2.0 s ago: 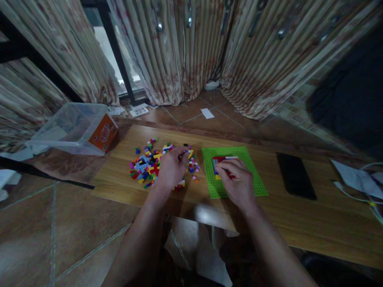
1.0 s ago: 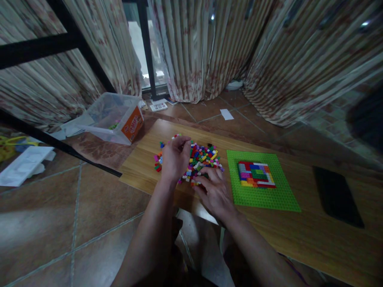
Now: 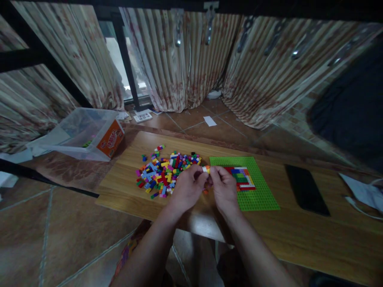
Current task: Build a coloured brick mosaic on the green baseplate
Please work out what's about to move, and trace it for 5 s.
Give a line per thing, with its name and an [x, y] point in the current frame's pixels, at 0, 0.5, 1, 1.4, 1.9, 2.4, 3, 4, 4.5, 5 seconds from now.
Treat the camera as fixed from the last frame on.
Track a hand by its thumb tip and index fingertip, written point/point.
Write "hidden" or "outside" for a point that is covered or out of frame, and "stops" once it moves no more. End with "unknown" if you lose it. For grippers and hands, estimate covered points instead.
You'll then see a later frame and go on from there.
long white brick: [205, 169] [207, 172] [202, 170] [198, 169] [193, 167] [217, 186] [240, 190] [239, 187] stops
left hand: [207, 174]/[208, 180] [215, 175]/[209, 185] [187, 160]/[183, 165] [186, 169]/[187, 170] [198, 171]/[196, 166] [224, 190]/[218, 186] [225, 187]/[228, 188] [232, 187]/[233, 193] stops
right hand: [211, 166]/[207, 174] [209, 169]/[208, 175] [201, 176]/[200, 180] [204, 176]/[200, 180] [212, 177]/[205, 177] [220, 189]/[216, 189] [247, 191]/[241, 192] [249, 183]/[247, 185] [241, 184]/[245, 187] [241, 182]/[243, 189]

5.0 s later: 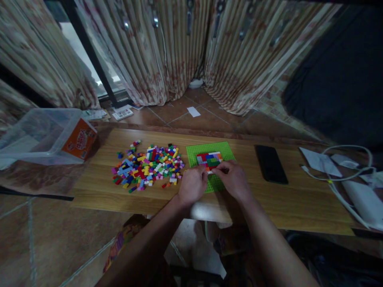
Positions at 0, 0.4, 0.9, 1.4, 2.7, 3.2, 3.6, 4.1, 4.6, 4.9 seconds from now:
small orange brick: hidden hidden [183, 181] [183, 182] [211, 169] [210, 168] [216, 166] [212, 168] hidden hidden
left hand: [205, 172]/[206, 178] [185, 160]/[188, 165] [159, 149]/[163, 154] [160, 149]/[164, 155] [168, 152]/[173, 155] [169, 151]/[173, 155] [168, 151]/[172, 155] stops
right hand: [213, 166]/[216, 172] [222, 156]/[222, 161] [185, 172]/[184, 175] [185, 181]/[183, 184] [212, 169]/[210, 171] [211, 169]/[209, 170] [217, 164]/[217, 166] [212, 165]/[216, 167] [211, 164]/[215, 166] [213, 159]/[212, 162]

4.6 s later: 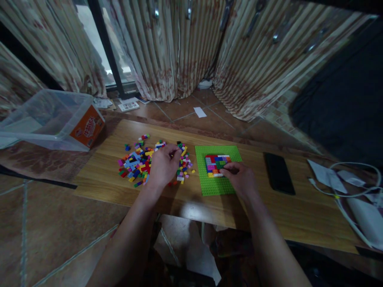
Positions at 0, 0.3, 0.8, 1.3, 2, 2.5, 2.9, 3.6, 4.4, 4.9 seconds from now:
small yellow brick: [193, 171] [193, 171] [192, 172] [204, 167] [220, 170] [220, 171] [219, 171] [220, 173] [222, 169] [219, 170]
right hand: [221, 167]/[223, 169] [224, 162]/[222, 164] [195, 173]/[189, 172] [205, 168]/[202, 170] [221, 170]/[219, 173] [221, 170]/[219, 173] [220, 171]/[219, 174] [220, 173]/[222, 173] [223, 168]/[223, 171] [219, 168]/[221, 172]

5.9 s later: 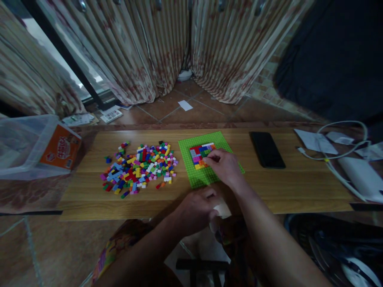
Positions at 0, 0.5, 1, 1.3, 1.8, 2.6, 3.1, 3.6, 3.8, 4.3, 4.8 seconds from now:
long white brick: [204, 193] [192, 170] [197, 166] [198, 165] [198, 166] [199, 167] stops
left hand: [218, 213]/[217, 211] [194, 175]/[195, 172] [198, 171]/[202, 163] [197, 170]/[199, 152] [195, 172]/[200, 152] [199, 175]/[202, 164] [197, 171]/[199, 166] [198, 167]/[199, 168] stops
right hand: [204, 158]/[207, 162] [208, 154]/[208, 158] [205, 155]/[204, 160] [205, 158]/[204, 162] [199, 169]/[199, 171] [204, 172]/[200, 174] [204, 168]/[201, 170] [214, 156]/[213, 159] [209, 161]/[209, 164] [205, 164]/[205, 166] [205, 163]/[205, 166]

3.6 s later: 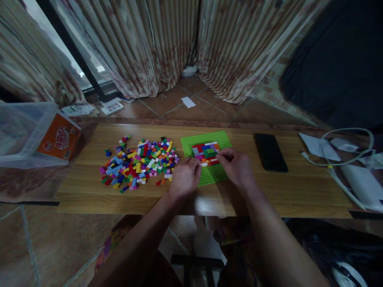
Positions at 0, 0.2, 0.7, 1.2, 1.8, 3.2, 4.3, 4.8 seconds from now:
left hand: [199, 166]/[201, 167] [199, 166]/[201, 168] [199, 166]/[201, 169] [199, 168]/[201, 170] [153, 146]/[154, 140] [197, 163]/[201, 162] [200, 165]/[202, 168] [198, 165]/[201, 166]
right hand: [217, 156]/[216, 158] [211, 161]/[211, 163] [207, 163]/[206, 166] [207, 162]/[207, 165] [182, 174]/[179, 176] [216, 163]/[214, 162] [209, 163]/[208, 164] [209, 164]/[209, 165]

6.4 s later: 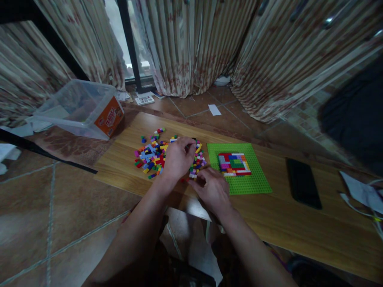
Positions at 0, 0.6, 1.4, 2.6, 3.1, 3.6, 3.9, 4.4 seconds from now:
small white brick: [190, 181] [212, 166] [248, 166] [237, 173] [236, 173] hidden hidden hidden
left hand: [194, 144]/[198, 147] [213, 162]/[206, 171] [214, 166]/[210, 172] [215, 172]/[217, 176] [217, 173]/[219, 177] [223, 171]/[226, 174] [225, 170]/[228, 173] [224, 169]/[228, 170]
right hand: [191, 179]/[197, 181] [213, 168]/[211, 170] [251, 168]/[250, 164] [237, 173]/[238, 172] [236, 172]/[238, 172] [246, 167]/[245, 168] stops

